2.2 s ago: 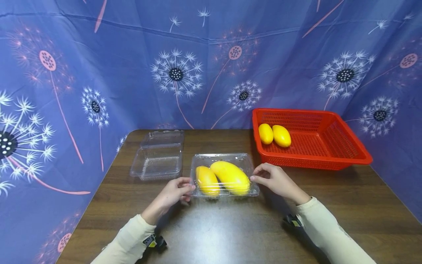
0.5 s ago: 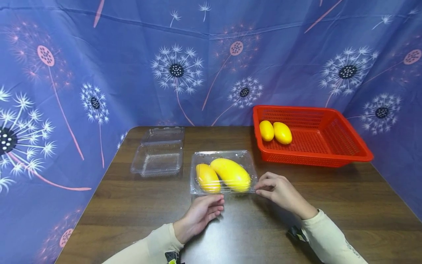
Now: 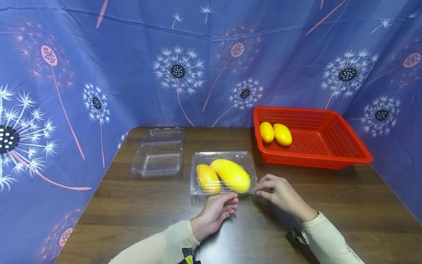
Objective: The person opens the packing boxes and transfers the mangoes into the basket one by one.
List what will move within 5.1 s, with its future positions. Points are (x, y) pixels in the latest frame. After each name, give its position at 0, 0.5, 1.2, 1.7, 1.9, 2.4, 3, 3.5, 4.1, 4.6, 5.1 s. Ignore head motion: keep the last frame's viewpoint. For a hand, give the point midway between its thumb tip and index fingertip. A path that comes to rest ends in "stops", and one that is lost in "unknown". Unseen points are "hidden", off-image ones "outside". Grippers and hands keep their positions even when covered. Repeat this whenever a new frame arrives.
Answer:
left hand: (241, 197) (248, 196) (250, 196) (250, 197) (249, 197) (243, 195) (235, 194) (223, 194) (218, 194) stops
right hand: (261, 194) (261, 194) (262, 192) (262, 184) (261, 185) (261, 187) (262, 187) (262, 187) (262, 189) (260, 193) (256, 189)

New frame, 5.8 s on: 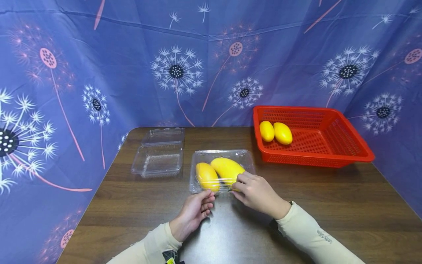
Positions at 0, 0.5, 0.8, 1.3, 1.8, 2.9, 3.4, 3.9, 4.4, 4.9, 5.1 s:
right hand: (237, 193) (232, 193) (230, 191) (225, 189) (217, 192) (217, 184) (212, 181) (213, 170) (216, 169) (226, 164) (228, 163)

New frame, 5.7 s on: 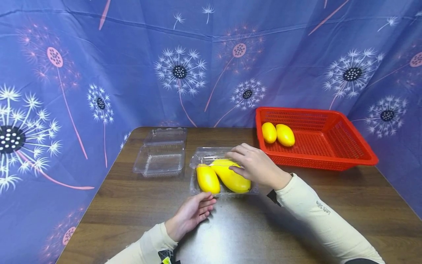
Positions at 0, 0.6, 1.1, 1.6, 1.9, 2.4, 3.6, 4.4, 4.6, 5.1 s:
left hand: (216, 197) (208, 196) (200, 191) (194, 180) (195, 176) stops
right hand: (231, 164) (231, 164) (230, 164) (230, 164) (230, 164) (231, 163) (233, 134) (236, 117) stops

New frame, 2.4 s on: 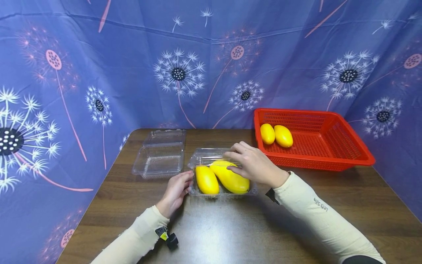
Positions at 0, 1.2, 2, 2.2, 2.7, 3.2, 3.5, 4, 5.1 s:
right hand: (229, 164) (232, 135) (234, 118) (237, 118) (238, 118) (237, 119) (237, 118) (234, 123) (229, 133)

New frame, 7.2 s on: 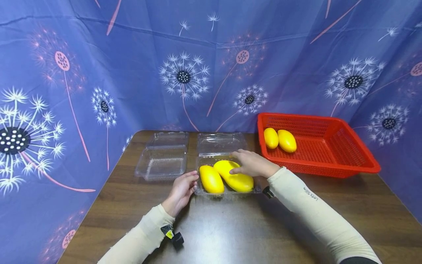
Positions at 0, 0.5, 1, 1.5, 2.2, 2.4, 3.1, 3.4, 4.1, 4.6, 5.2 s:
large yellow mango: (234, 176) (234, 176) (234, 175) (234, 175) (234, 174) (234, 175) (234, 173) (234, 171) (235, 167) (238, 161) (243, 150)
right hand: (234, 166) (233, 170) (232, 173) (231, 173) (232, 171) (232, 171) (232, 168) (232, 168) (233, 163) (236, 155) (243, 144)

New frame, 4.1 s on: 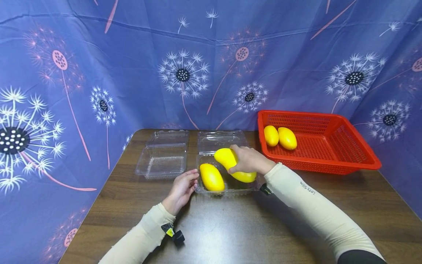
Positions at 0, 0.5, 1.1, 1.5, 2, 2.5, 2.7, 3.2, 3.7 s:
large yellow mango: (235, 165) (238, 159) (244, 148) (251, 140) (260, 131) (273, 127) (278, 127) (286, 128) (296, 130)
right hand: (234, 161) (236, 153) (243, 142) (251, 133) (261, 124) (274, 120) (279, 120) (288, 122) (299, 124)

